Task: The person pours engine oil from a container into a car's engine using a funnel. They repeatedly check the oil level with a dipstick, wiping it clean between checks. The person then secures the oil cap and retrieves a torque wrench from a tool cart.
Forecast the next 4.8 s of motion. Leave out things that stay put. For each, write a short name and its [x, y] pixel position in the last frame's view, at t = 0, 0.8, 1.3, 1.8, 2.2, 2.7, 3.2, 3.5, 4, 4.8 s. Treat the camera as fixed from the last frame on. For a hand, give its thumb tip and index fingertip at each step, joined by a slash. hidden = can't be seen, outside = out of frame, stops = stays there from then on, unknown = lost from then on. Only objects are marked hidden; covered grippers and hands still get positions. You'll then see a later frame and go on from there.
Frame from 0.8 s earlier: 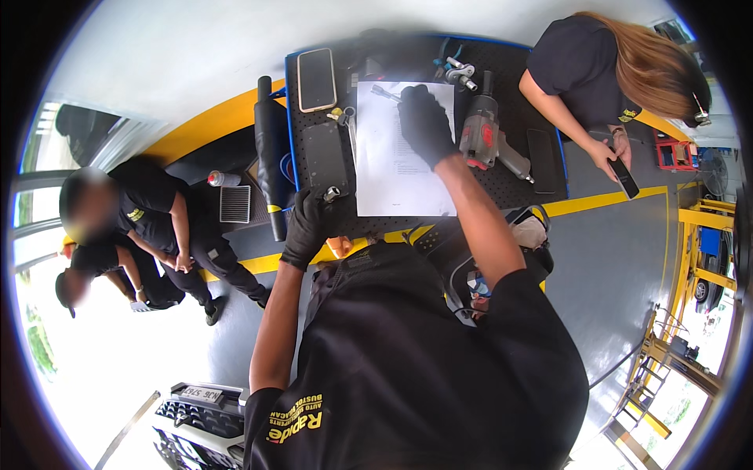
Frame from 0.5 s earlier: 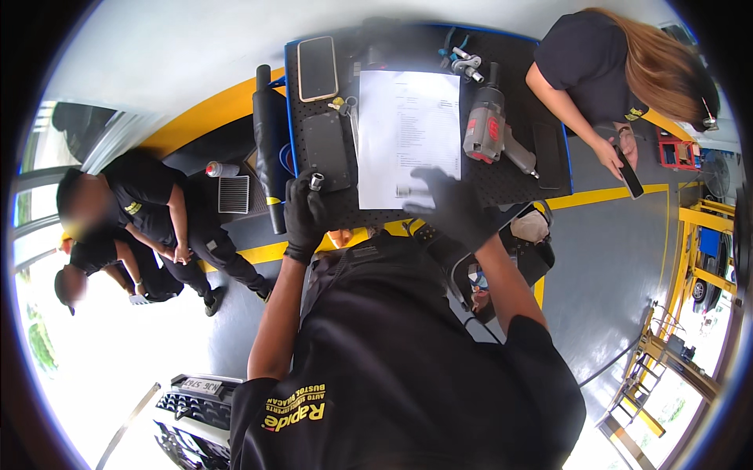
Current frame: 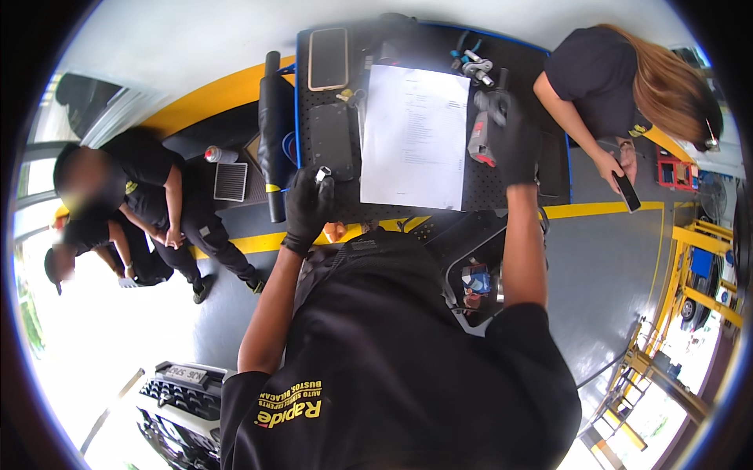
spark plug socket with plug: [322, 176] [350, 175] [361, 185] [366, 179] [360, 185] [352, 193] [352, 193] [352, 193] [352, 193] [356, 184]
chrome socket extension bar: [484, 78] [488, 75] [435, 146] [468, 116] [482, 136] [458, 150] [541, 142] [582, 164] [502, 233] [501, 174]
metal claw oil filter wrench: [475, 65] [474, 58] [418, 140] [423, 157] [423, 157] [427, 156] [430, 155] [426, 134] hidden hidden
left hand: [330, 182]/[325, 167] [358, 189]/[344, 163] [367, 196]/[352, 165] [386, 192]/[369, 156] [410, 183]/[400, 144] [436, 160]/[435, 146] [438, 157]/[441, 140] [436, 135]/[435, 113] [444, 49]/[444, 39] [358, 210]/[345, 188]
right hand: [489, 113]/[495, 98] [484, 76]/[489, 63] [426, 152]/[440, 142] [450, 134]/[453, 139] [460, 115]/[454, 140] [420, 142]/[415, 142] [519, 102]/[509, 99] [568, 123]/[543, 144] [484, 224]/[481, 232] [526, 151]/[496, 175]

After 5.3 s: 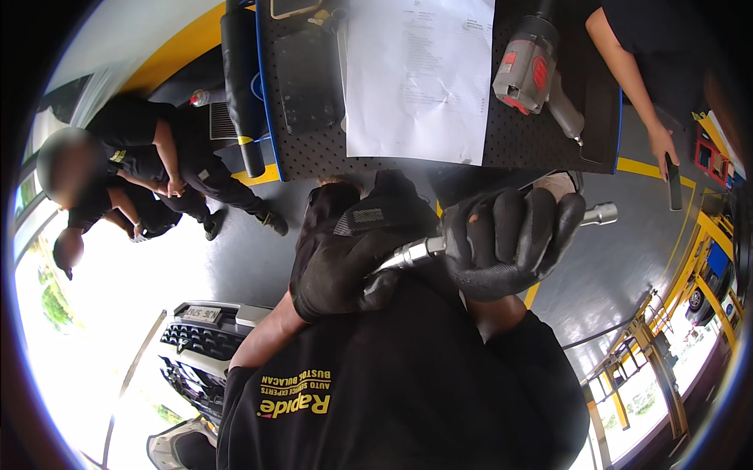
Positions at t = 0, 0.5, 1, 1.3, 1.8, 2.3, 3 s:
spark plug socket with plug: [406, 255] [430, 338] [379, 388] [376, 415] [387, 430] [357, 426] [352, 449]
chrome socket extension bar: [518, 229] [551, 329] [441, 436] [404, 463] [391, 460] [338, 417] [332, 443]
left hand: [391, 271]/[403, 237] [418, 347]/[435, 324] [364, 389]/[377, 374] [369, 419]/[378, 408] [384, 431]/[391, 426] [362, 422]/[370, 412] [354, 444]/[350, 440]
right hand: [582, 205]/[533, 260] [616, 307]/[550, 366] outside outside outside [315, 419]/[302, 403] [313, 453]/[308, 454]

